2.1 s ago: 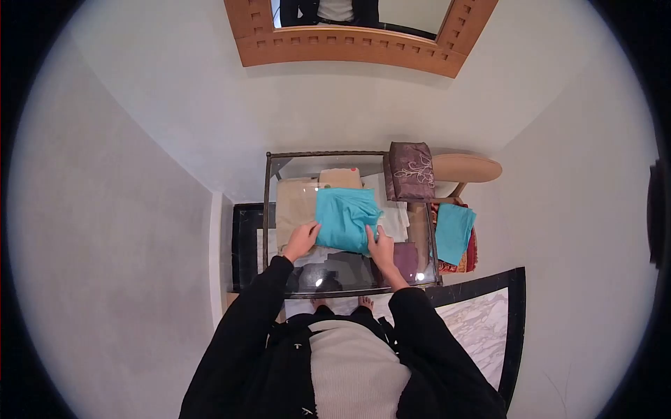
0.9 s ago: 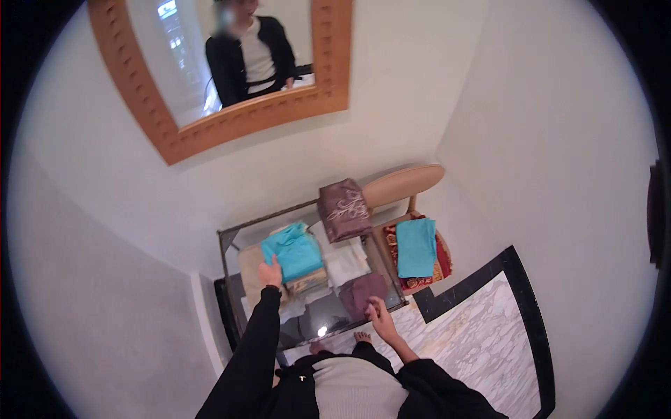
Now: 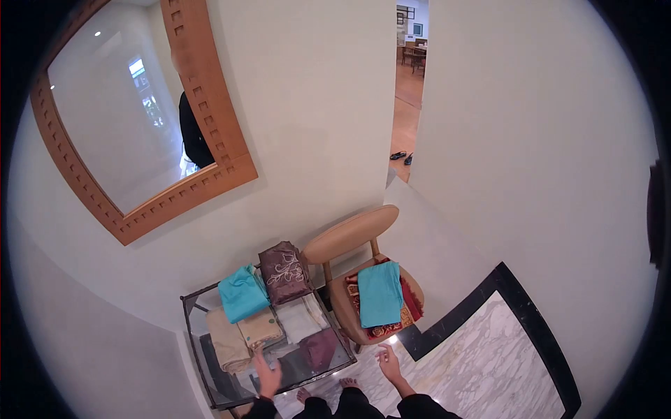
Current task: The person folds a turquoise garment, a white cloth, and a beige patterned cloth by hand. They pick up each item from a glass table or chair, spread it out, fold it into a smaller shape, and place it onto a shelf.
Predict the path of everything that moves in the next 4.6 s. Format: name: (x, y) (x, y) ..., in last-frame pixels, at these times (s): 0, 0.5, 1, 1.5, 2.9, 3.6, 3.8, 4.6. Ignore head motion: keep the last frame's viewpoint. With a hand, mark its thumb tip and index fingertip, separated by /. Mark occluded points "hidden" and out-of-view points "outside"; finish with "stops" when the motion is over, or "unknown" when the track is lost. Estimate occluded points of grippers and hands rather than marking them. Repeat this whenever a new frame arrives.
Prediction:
turquoise skirt with elastic waistband: (380, 294) (380, 294) (380, 294) (380, 291) (326, 373) (320, 380) (318, 388) (306, 381)
left hand: (277, 363)/(260, 350) (326, 404)/(304, 375) (328, 402)/(293, 378) (327, 403)/(292, 379) (291, 379)/(308, 372) (284, 374)/(274, 363) (298, 374)/(303, 365) (220, 376)/(216, 367)
right hand: (381, 354)/(380, 345) (364, 347)/(367, 338) (386, 317)/(394, 317) (384, 299)/(387, 304) (317, 399)/(310, 375) (333, 378)/(327, 361) (315, 391)/(306, 374) (403, 333)/(406, 328)

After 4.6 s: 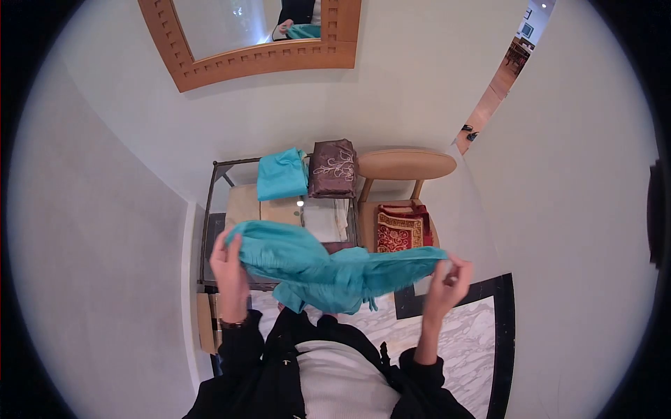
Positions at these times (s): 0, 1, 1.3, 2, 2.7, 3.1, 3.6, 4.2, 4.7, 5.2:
turquoise skirt with elastic waistband: (330, 272) (313, 291) (277, 317) (221, 379) outside outside outside outside outside outside
left hand: (239, 236)/(238, 226) (197, 277)/(192, 254) (150, 309)/(151, 297) (88, 348)/(92, 353) unknown
right hand: (443, 261)/(449, 257) (456, 283)/(457, 270) (435, 330)/(439, 316) outside/(442, 417) outside outside outside outside outside unknown

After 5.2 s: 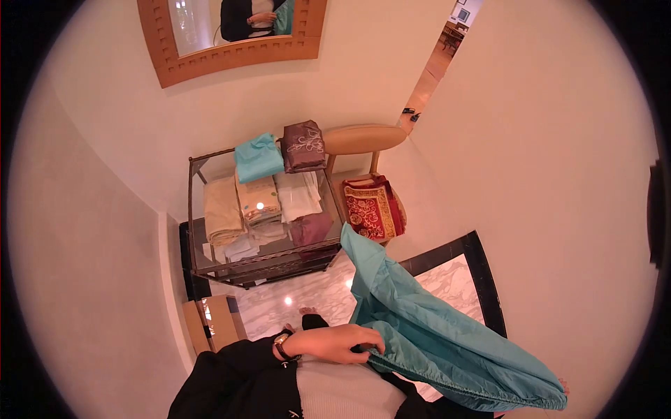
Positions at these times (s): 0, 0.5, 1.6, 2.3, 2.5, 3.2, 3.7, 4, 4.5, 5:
turquoise skirt with elastic waistband: (435, 340) (436, 345) (369, 273) (336, 289) (337, 303) (345, 271) (321, 266) (315, 272) (329, 275) (309, 265)
left hand: (364, 357)/(380, 351) (376, 365)/(391, 361) (180, 201)/(188, 201) (121, 382)/(133, 366) outside (291, 378)/(318, 362) (328, 295)/(345, 261) (327, 284)/(339, 256) (310, 307)/(312, 256) (234, 279)/(226, 272)
right hand: (560, 372)/(560, 363) (565, 396)/(567, 389) (584, 265)/(578, 256) (533, 211)/(531, 195) (507, 205)/(508, 187) (425, 162)/(430, 173) (349, 218)/(345, 218) (339, 264)/(329, 247) (382, 242)/(376, 229) (400, 207)/(394, 199)

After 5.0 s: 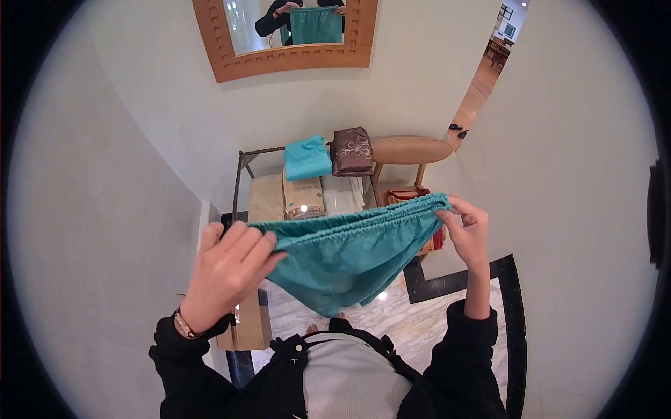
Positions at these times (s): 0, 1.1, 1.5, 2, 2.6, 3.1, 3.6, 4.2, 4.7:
turquoise skirt with elastic waistband: (346, 253) (233, 250) (231, 247) (278, 263) (256, 246) (259, 278) (203, 252) (169, 241) (131, 236)
left hand: (274, 256)/(267, 246) (109, 271)/(104, 271) (137, 285)/(117, 280) (283, 409)/(290, 400) (277, 316)/(340, 316) (218, 281)/(258, 242) (157, 237)/(173, 157) (112, 220)/(100, 195) (63, 185)/(70, 172)
right hand: (437, 211)/(432, 202) (304, 125)/(295, 114) (300, 126)/(292, 129) (269, 145)/(263, 148) (249, 188)/(248, 188) (274, 232)/(260, 223) (206, 184)/(198, 176) (122, 177)/(130, 185) (84, 149)/(96, 154)

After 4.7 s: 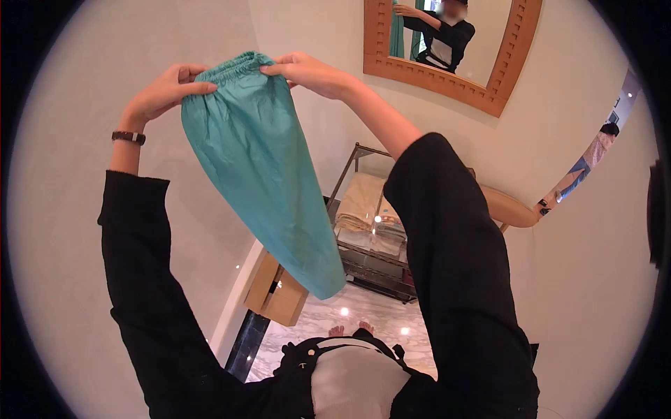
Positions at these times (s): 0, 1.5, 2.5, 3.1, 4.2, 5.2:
turquoise skirt with elastic waistband: (267, 173) (480, 208) (485, 248) (494, 252) (480, 234) (410, 208)
left hand: (215, 87)/(222, 81) (559, 239)/(570, 201) (446, 281)/(454, 251) (448, 294)/(470, 276) (380, 225)/(374, 208) (336, 210)/(330, 199)
right hand: (257, 69)/(259, 81) (570, 189)/(570, 185) (593, 258)/(595, 256) (600, 258)/(601, 254) (587, 213)/(586, 211) (469, 147)/(456, 155)

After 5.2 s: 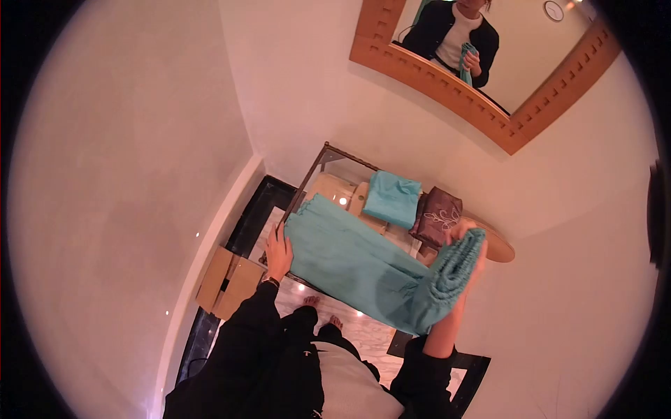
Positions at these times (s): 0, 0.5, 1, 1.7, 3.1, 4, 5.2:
turquoise skirt with elastic waistband: (377, 274) (370, 263) (358, 262) (364, 269) (384, 268) (365, 268) (366, 271)
left hand: (288, 239)/(282, 224) (292, 228)/(296, 231) (286, 235)/(273, 221) (331, 268)/(333, 246) (330, 251)/(339, 246) (328, 254)/(320, 244) (335, 253)/(326, 252)
right hand: (482, 233)/(459, 239) (312, 215)/(312, 216) (360, 268)/(375, 252) (425, 302)/(437, 299) (369, 270)/(382, 248) (387, 299)/(397, 283) (396, 285)/(392, 282)

